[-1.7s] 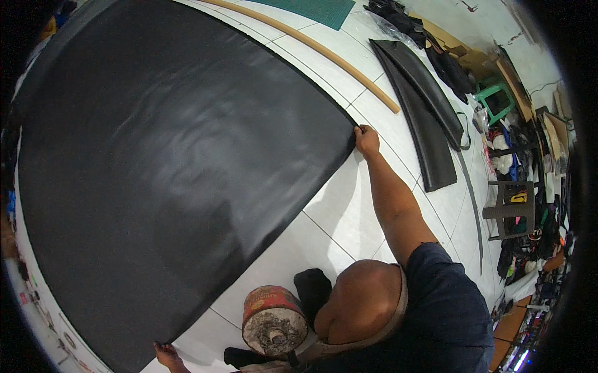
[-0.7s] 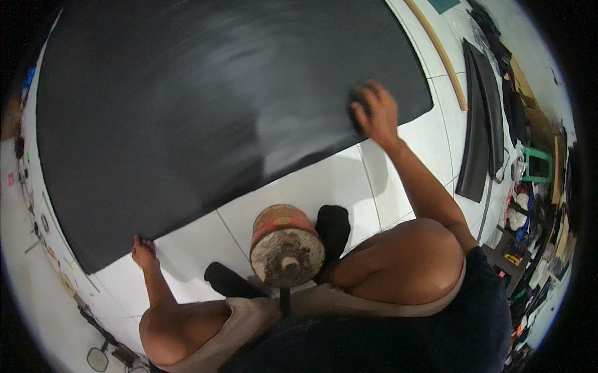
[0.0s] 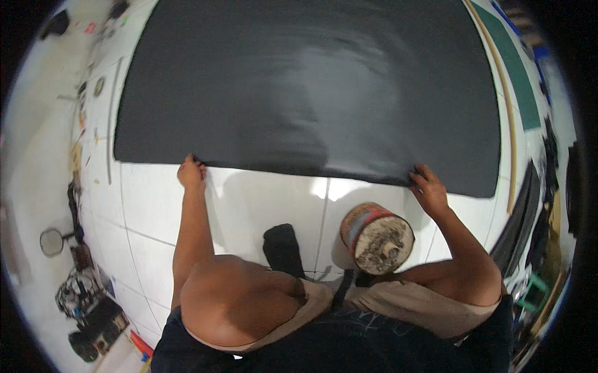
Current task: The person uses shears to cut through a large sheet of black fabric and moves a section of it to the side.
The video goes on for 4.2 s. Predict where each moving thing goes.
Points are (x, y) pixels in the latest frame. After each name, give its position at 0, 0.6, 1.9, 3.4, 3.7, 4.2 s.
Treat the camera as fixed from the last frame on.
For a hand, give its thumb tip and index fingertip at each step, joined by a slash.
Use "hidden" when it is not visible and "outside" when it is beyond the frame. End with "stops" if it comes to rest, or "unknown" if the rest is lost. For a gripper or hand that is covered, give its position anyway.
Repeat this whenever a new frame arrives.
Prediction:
large black fabric sheet: (304, 79) (273, 50) outside stops
red tin can: (377, 239) (377, 239) (363, 234) (397, 119) (412, 117) (413, 124)
left hand: (187, 155)/(189, 162) (197, 154)/(197, 162) (270, 167)/(255, 147) (249, 177)/(240, 139) (333, 148)/(324, 127) (420, 294)/(394, 239)
right hand: (412, 187)/(411, 173) (418, 186)/(416, 174) (378, 260)/(361, 242) (381, 134)/(392, 126) (398, 141)/(404, 124) (437, 344)/(431, 331)

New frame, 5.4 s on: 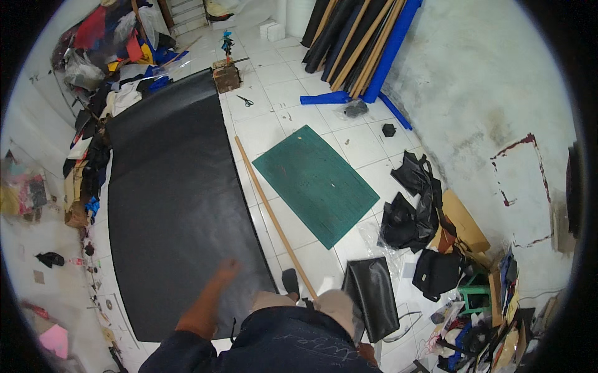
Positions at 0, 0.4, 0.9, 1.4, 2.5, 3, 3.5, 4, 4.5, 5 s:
long cardboard tube: (269, 213) (269, 213) (269, 213) (269, 213) (269, 213) (269, 213) (269, 213) (252, 186) (205, 141) (188, 137)
left hand: (241, 264)/(234, 260) (230, 198)/(223, 198) (250, 226)/(252, 233) (199, 111)/(196, 118) (207, 132)/(204, 138) (217, 176)/(212, 181) (227, 171)/(222, 179) (250, 190)/(261, 197) (213, 170)/(217, 176) (223, 180)/(223, 191)
right hand: (356, 346)/(359, 342) (378, 265)/(379, 269) (324, 84)/(325, 86) (243, 93)/(244, 97) (199, 113)/(199, 114) (200, 125)/(198, 126) (210, 131)/(206, 135) (212, 131)/(207, 133) (213, 137)/(206, 141) (199, 135)/(194, 139)

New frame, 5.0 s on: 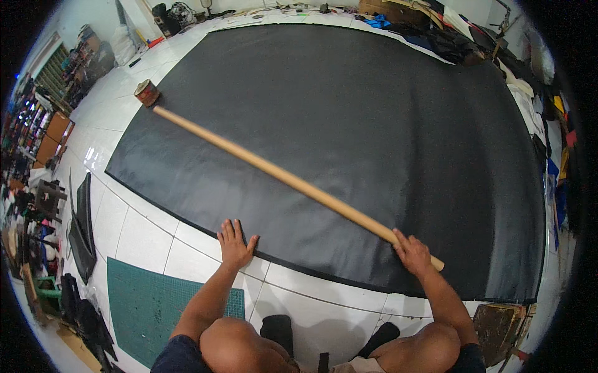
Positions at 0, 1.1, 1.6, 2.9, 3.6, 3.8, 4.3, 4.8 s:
large black fabric sheet: (318, 140) (318, 140) (318, 140) (318, 140) (413, 214) (416, 211) (420, 209) (420, 202)
long cardboard tube: (294, 183) (350, 138) (233, 259) (212, 267) stops
black-handled shears: hidden hidden hidden (427, 356) (386, 322) (381, 320) (387, 315) (398, 297)
left hand: (256, 237)/(234, 221) (246, 238)/(226, 222) (224, 250)/(231, 260) (366, 295)/(377, 280) (381, 289)/(381, 285) stops
right hand: (397, 248)/(397, 230) (398, 246)/(405, 228) (322, 300)/(323, 275) (398, 360)/(401, 368) outside outside (360, 346)/(359, 352) (374, 305)/(372, 315)

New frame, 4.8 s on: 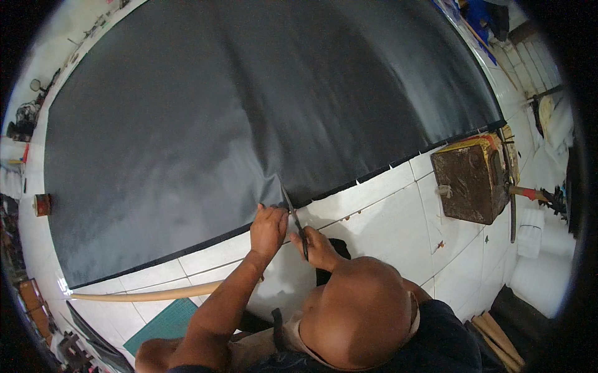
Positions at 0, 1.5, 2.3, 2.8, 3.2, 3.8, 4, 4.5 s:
large black fabric sheet: (220, 117) (199, 123) stops
black-handled shears: (295, 219) (252, 113) (232, 59) (231, 45) (231, 48) (223, 38) (219, 27) (211, 10)
left hand: (286, 216)/(285, 213) (288, 241)/(284, 218) (291, 247)/(288, 222) (233, 98)/(217, 85) (232, 84)/(212, 74) (234, 95)/(214, 86) (236, 100)/(215, 89) (237, 99)/(216, 91)
right hand: (292, 234)/(303, 243) (244, 124)/(261, 140) (223, 67)/(234, 81) (223, 51)/(233, 63) (225, 56)/(233, 68) (216, 46)/(225, 55) (212, 32)/(221, 42) (204, 13)/(211, 25)

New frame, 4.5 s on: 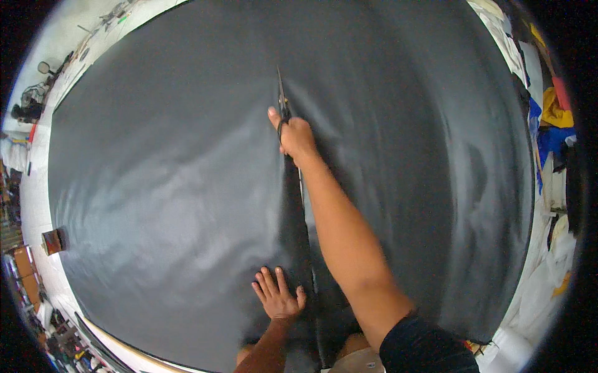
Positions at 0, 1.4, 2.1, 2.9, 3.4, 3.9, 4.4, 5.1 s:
large black fabric sheet: (220, 182) (220, 182) (220, 182) (220, 182) (220, 182) (220, 182) (220, 182) (209, 331)
black-handled shears: (283, 104) (268, 14) outside (366, 229) (406, 327) (397, 346) outside outside
left hand: (299, 287)/(276, 269) (259, 121)/(238, 102) (267, 132)/(244, 111) (228, 103)/(211, 88) outside/(181, 370) outside/(170, 365) (280, 365)/(285, 357) (291, 359)/(292, 354)
right hand: (270, 109)/(279, 137) (263, 33)/(273, 52) outside/(266, 10) (352, 244)/(373, 235) (388, 327)/(398, 320) (378, 351)/(379, 351) (363, 351)/(371, 339) (306, 353)/(324, 346)

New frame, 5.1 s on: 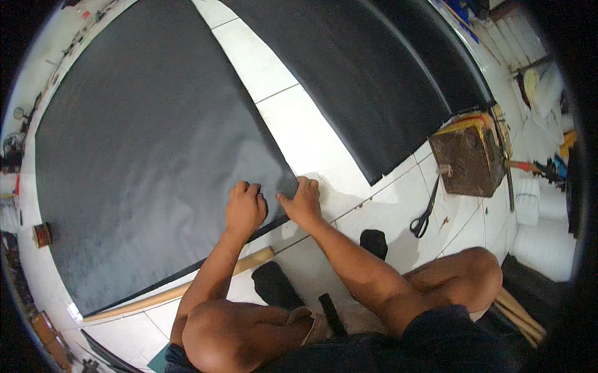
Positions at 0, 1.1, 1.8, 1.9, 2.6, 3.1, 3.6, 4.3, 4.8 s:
large black fabric sheet: (149, 149) (141, 146) (139, 139) (141, 139) (137, 141) stops
left hand: (259, 197)/(258, 189) (252, 185)/(253, 189) stops
right hand: (280, 194)/(300, 179) (258, 198)/(269, 199) (264, 192)/(274, 185) (269, 181)/(279, 173) (265, 185)/(279, 176) (264, 192)/(275, 190) (262, 195)/(274, 194) (263, 193)/(276, 193) (259, 196)/(274, 196)

